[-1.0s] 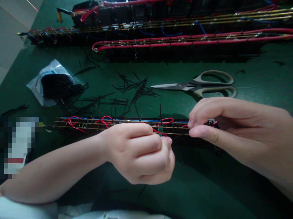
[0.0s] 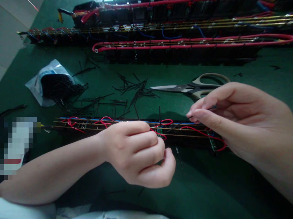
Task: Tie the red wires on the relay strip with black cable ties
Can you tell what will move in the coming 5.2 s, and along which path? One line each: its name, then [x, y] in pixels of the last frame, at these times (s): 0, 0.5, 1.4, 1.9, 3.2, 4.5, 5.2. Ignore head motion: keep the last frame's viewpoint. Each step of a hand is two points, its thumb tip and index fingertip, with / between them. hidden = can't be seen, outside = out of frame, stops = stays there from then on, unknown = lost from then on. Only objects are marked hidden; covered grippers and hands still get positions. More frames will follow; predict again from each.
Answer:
black cable tie: [191, 117] [185, 116] [181, 120] [177, 121] [173, 124] [172, 127] [171, 127]
left hand: [163, 149]/[160, 155] [161, 125]/[163, 125] [152, 129]/[159, 124] [161, 129]/[163, 128] [162, 140]/[168, 142] [170, 140]/[167, 138] [172, 142]/[170, 143]
right hand: [187, 115]/[200, 110] [184, 113]/[192, 112] [180, 118]/[184, 116] [178, 120]/[181, 121] [179, 122]/[175, 126] [180, 123]/[174, 129] [177, 126]/[172, 130]

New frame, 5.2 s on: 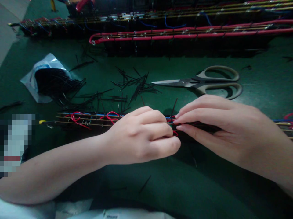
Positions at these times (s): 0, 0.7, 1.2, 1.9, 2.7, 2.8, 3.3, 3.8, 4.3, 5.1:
left hand: [175, 140]/[173, 141] [174, 137]/[181, 136] [173, 138]/[179, 137] [173, 141]/[174, 138] [170, 140]/[169, 139] [170, 140]/[169, 139] [170, 139]/[169, 138] [169, 139]/[170, 138] [171, 137]/[171, 138] [175, 138]/[169, 138]
right hand: [181, 123]/[175, 127] [183, 122]/[177, 127] [184, 119]/[177, 125] [182, 120]/[176, 124] [182, 121]/[176, 125] [183, 122]/[176, 126] [184, 122]/[175, 127] [182, 120]/[175, 125] [181, 119]/[175, 123] [183, 119]/[177, 122]

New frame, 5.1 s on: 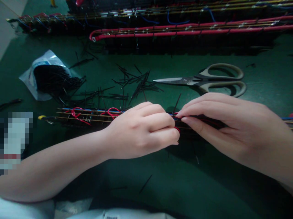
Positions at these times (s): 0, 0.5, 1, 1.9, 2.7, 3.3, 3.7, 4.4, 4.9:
black cable tie: [178, 120] [178, 122] [177, 121] [178, 121] [179, 126] [178, 129] stops
left hand: [178, 137]/[172, 136] [178, 134]/[171, 130] [172, 119]/[168, 124] [169, 138]/[168, 143] [179, 132]/[171, 131] [178, 132]/[169, 131] [179, 132]/[169, 131] [178, 126]/[171, 128] [179, 132]/[175, 124]
right hand: [186, 117]/[180, 120] [186, 118]/[180, 121] [187, 118]/[181, 122] [187, 118]/[181, 122] [186, 122]/[180, 126] [187, 123]/[179, 128] [186, 124]/[179, 131] [185, 124]/[182, 132] [187, 127]/[183, 136]

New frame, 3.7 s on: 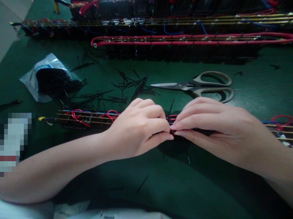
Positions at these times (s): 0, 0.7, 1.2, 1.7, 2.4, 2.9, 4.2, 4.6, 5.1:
black cable tie: [172, 131] [174, 130] [174, 132] [174, 132] [174, 133] [173, 132] [171, 139] stops
left hand: [173, 134]/[164, 133] [172, 128]/[166, 130] [173, 133]/[170, 126] [170, 131]/[169, 129] [171, 135]/[169, 131] [168, 130]/[170, 130] [170, 136]/[169, 139] [170, 138]/[168, 141] [170, 139]/[167, 141]
right hand: [179, 126]/[173, 133] [178, 126]/[175, 133] [179, 129]/[176, 137] [181, 131]/[179, 139] [176, 128]/[172, 130] [177, 127]/[172, 130] [174, 131]/[171, 131] stops

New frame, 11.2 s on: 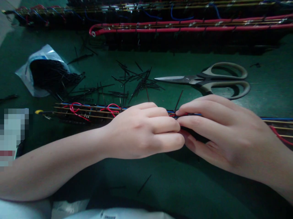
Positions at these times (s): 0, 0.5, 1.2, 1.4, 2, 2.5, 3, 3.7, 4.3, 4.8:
black cable tie: hidden hidden hidden hidden hidden hidden [180, 131] [182, 130] [187, 135] [179, 136]
left hand: [177, 137]/[173, 139] [178, 134]/[175, 137] [177, 136]/[180, 139] [177, 139]/[178, 144] [178, 133]/[187, 138] [181, 136]/[182, 140] [178, 131]/[182, 125] [173, 126]/[185, 122] [184, 128]/[180, 127] [181, 128]/[173, 127]
right hand: [181, 128]/[180, 129] [182, 128]/[180, 127] [182, 127]/[179, 127] [183, 126]/[178, 127] [184, 125]/[180, 126] [182, 127]/[178, 127] [186, 130]/[181, 131] [191, 127]/[186, 137] [198, 143]/[185, 154] [191, 147]/[181, 155]

